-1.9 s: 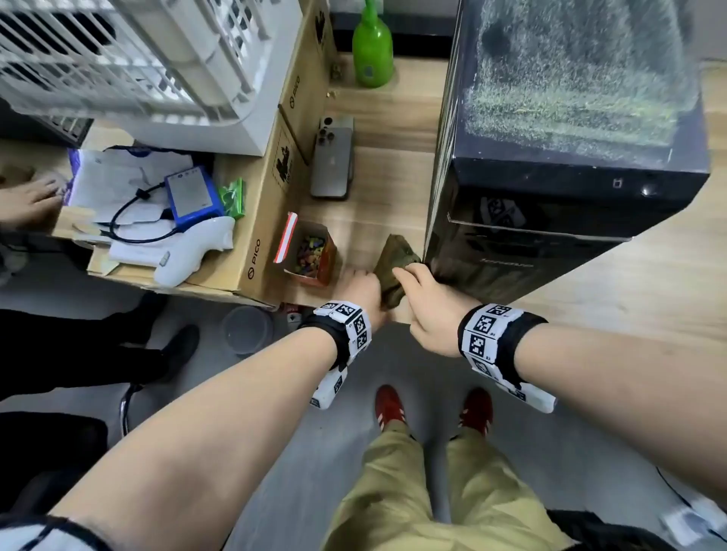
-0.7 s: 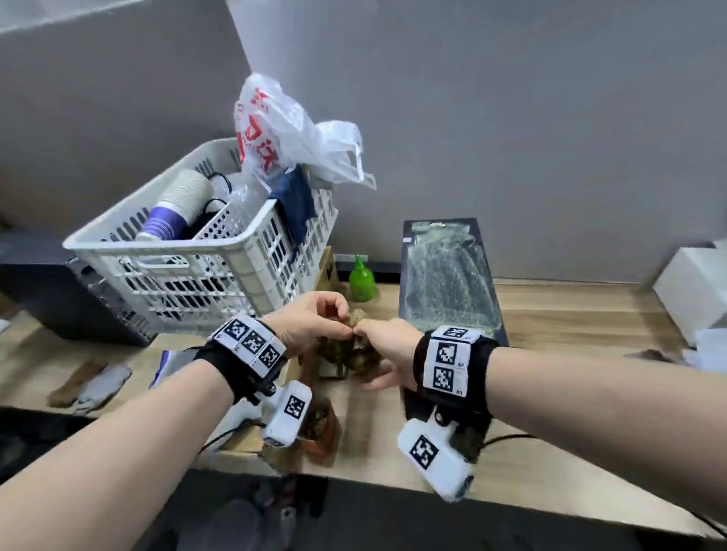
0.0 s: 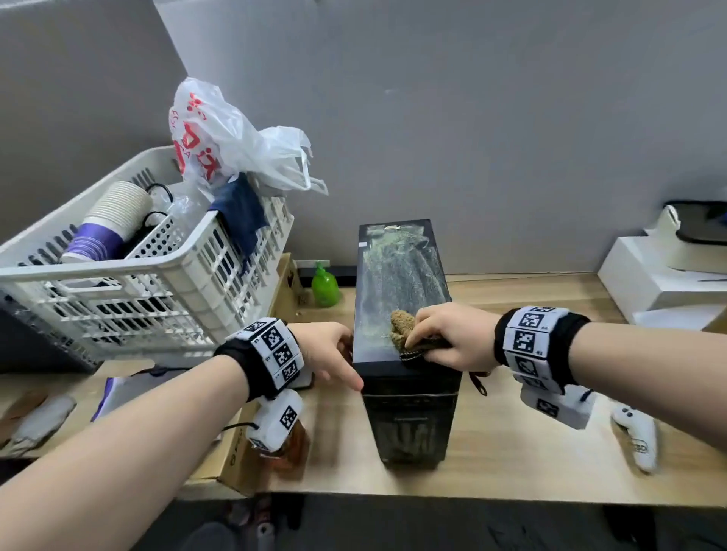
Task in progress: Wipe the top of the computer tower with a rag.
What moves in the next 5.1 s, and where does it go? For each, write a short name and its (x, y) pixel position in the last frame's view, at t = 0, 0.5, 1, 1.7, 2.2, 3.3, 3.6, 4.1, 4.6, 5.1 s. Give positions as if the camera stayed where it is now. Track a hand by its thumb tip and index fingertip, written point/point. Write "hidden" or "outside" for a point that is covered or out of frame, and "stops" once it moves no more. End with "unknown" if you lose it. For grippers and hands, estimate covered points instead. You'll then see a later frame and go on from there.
olive-brown rag: (403, 331) (377, 329) (354, 317) (362, 349) (409, 326) (403, 214) (383, 261) (367, 293) (366, 220) (349, 263)
left hand: (359, 387)/(365, 360) (363, 376)/(349, 335) (369, 379)/(338, 334) (369, 381)/(341, 318) (374, 351)/(342, 309) (384, 317)/(353, 294) (384, 318)/(348, 285) (382, 317)/(346, 288) (380, 319)/(341, 276) (384, 316)/(341, 258)
right hand: (425, 354)/(406, 350) (403, 342)/(379, 346) (381, 324)/(358, 331) (388, 358)/(373, 365) (435, 336)/(419, 343) (421, 225)/(402, 227) (401, 270)/(385, 273) (385, 304)/(371, 310) (386, 228)/(366, 234) (372, 270)/(352, 278)

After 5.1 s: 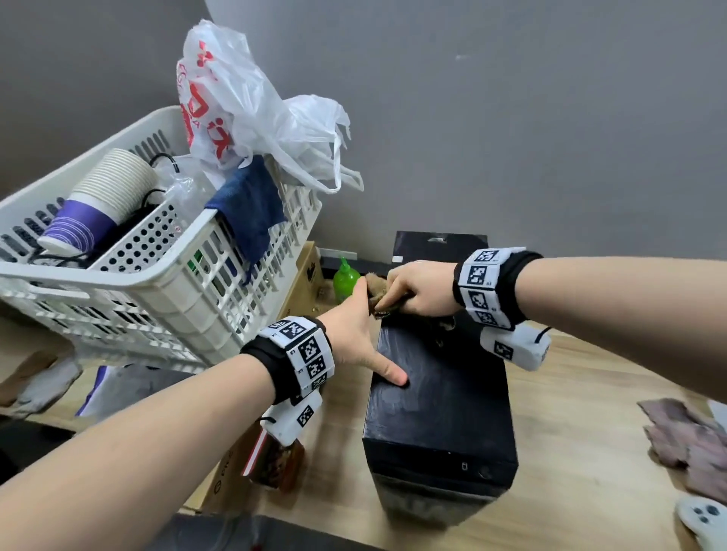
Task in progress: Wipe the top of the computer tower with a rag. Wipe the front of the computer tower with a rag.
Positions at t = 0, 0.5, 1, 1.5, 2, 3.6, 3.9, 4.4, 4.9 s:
olive-brown rag: (376, 290) (385, 296) (423, 228) (454, 230) (438, 233) (515, 458) (600, 454) (569, 500) (507, 529)
black computer tower: (441, 381) (441, 381) (441, 381) (441, 381) (441, 381) (441, 381) (484, 386) (514, 414) (514, 414)
left hand: (412, 378)/(366, 278) (410, 384)/(372, 261) (411, 379)/(396, 298) (409, 380)/(397, 281) (410, 383)/(395, 285) (416, 409)/(406, 433) (474, 409)/(451, 442) (514, 420)/(470, 359) (521, 417)/(544, 377)
right hand: (404, 304)/(377, 309) (402, 319)/(381, 319) (444, 242)/(417, 239) (485, 238)/(450, 242) (461, 249)/(432, 247) (520, 434)/(487, 423) (578, 423)/(539, 411) (575, 501)/(573, 502) (514, 520)/(523, 519)

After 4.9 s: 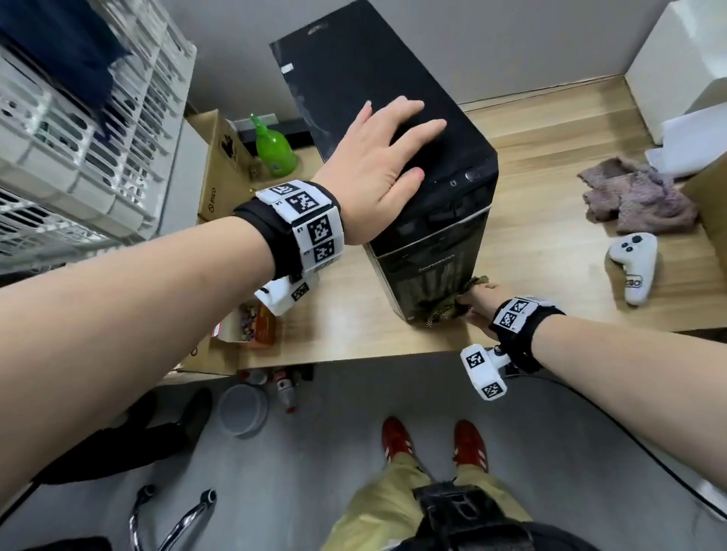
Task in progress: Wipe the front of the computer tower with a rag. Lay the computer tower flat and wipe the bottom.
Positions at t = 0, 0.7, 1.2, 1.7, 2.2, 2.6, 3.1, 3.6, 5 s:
olive-brown rag: (452, 304) (433, 289) (407, 326) (391, 311) (451, 308) (479, 273) (507, 249) (462, 249) (376, 134)
black computer tower: (403, 170) (403, 170) (403, 170) (403, 170) (403, 170) (403, 170) (403, 170) (403, 170) (361, 148)
left hand: (412, 169)/(434, 125) (431, 181)/(444, 147) (435, 178)/(450, 140) (433, 182)/(446, 143) (434, 177)/(449, 139) (452, 213)/(452, 137) (415, 234)/(445, 138) (424, 213)/(438, 140) (304, 45)/(289, 61)
right hand: (457, 296)/(465, 292) (442, 282)/(460, 263) (416, 313)/(423, 308) (405, 299)/(410, 291) (459, 293)/(472, 294) (481, 268)/(491, 254) (510, 240)/(516, 221) (474, 240)/(468, 226) (339, 219)/(379, 179)

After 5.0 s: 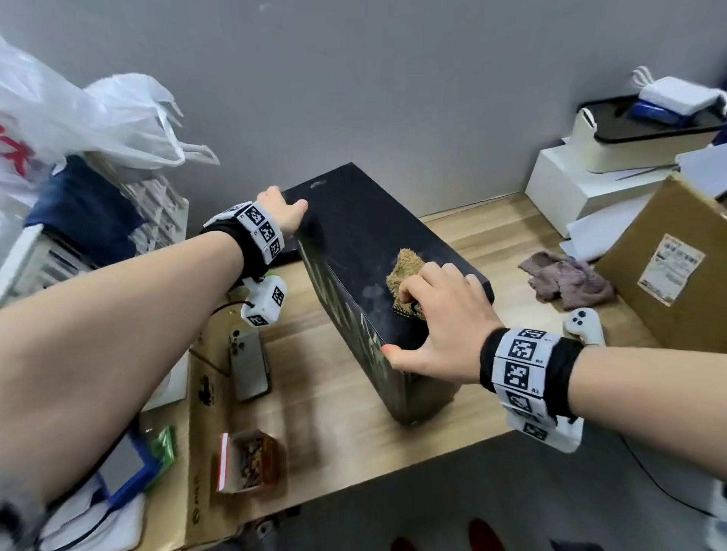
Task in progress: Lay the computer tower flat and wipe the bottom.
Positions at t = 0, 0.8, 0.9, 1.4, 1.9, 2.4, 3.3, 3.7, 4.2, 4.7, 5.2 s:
olive-brown rag: (403, 278) (390, 286) (395, 283) (458, 250) (490, 234) (509, 225) (518, 206) (501, 173) (450, 153) hidden hidden
black computer tower: (381, 284) (377, 282) (380, 282) (406, 275) (428, 288) (429, 298) (413, 294) (409, 268) (406, 244) (413, 277) (422, 302)
left hand: (308, 203)/(289, 212) (311, 213)/(283, 205) (307, 215)/(279, 206) (327, 224)/(273, 223) (334, 249)/(273, 255) (332, 272)/(272, 289) (306, 255)/(296, 267) (309, 219)/(304, 235) (305, 180)/(310, 189) (317, 212)/(319, 223) (320, 247)/(330, 251)
right hand: (385, 353)/(408, 312) (383, 360)/(397, 314) (394, 359)/(405, 311) (491, 314)/(478, 270) (533, 292)/(511, 245) (512, 254)/(517, 240) (515, 224)/(521, 215) (498, 188)/(503, 183) (451, 153)/(454, 160) (439, 189)/(444, 206) (444, 222)/(444, 230)

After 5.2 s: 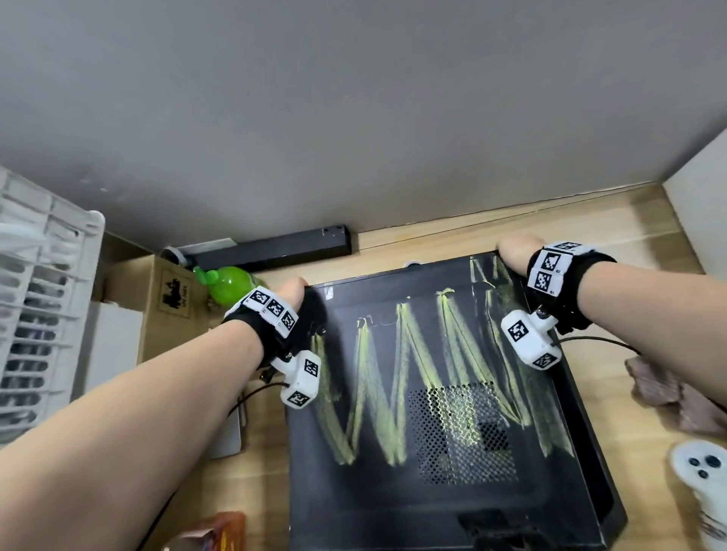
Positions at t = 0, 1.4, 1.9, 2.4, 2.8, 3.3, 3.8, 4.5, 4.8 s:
olive-brown rag: hidden (343, 347) (319, 319) (308, 314) (299, 454) (306, 418) (289, 531) (362, 359) (360, 500)
black computer tower: (443, 409) (428, 419) stops
left hand: (305, 287)/(317, 300) (290, 330)/(305, 358) (279, 351)/(301, 365) (269, 360)/(293, 377) (268, 381)/(286, 378) (280, 467)/(290, 421) (273, 490)/(289, 428) (306, 468)/(290, 386) (303, 461)/(296, 398)
right hand: (507, 255)/(504, 266) (357, 370)/(346, 360) (335, 345)/(324, 339) (331, 332)/(313, 330) (332, 467)/(308, 470) (332, 437)/(311, 433) outside/(297, 546) (385, 384)/(360, 377) (400, 519)/(369, 522)

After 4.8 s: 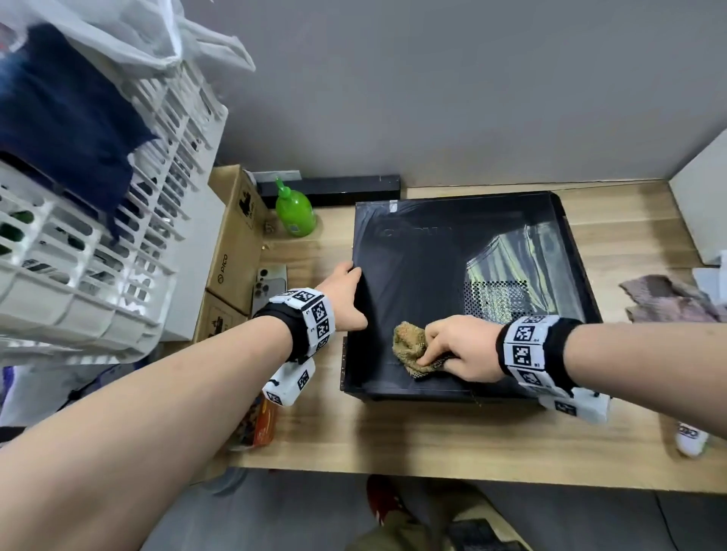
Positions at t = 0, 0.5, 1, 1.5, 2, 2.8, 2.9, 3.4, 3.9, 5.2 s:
olive-brown rag: (412, 348) (385, 316) (431, 386) (473, 351) (484, 217) (482, 327) (476, 307) (458, 226) (508, 326) (518, 340)
left hand: (363, 321)/(359, 280) (343, 329)/(352, 285) (357, 329)/(353, 311) (395, 331)/(384, 275) (409, 333)/(401, 271) (425, 313)/(409, 265) (430, 307)/(414, 254) (424, 309)/(408, 256) (458, 294)/(443, 236) (455, 291)/(446, 235)
right hand: (446, 361)/(417, 366) (421, 325)/(394, 329) (464, 380)/(451, 396) (504, 365)/(479, 366) (501, 236)/(479, 231) (511, 344)/(482, 342) (505, 323)/(480, 323) (477, 242)/(453, 239) (544, 343)/(513, 345) (555, 350)/(528, 353)

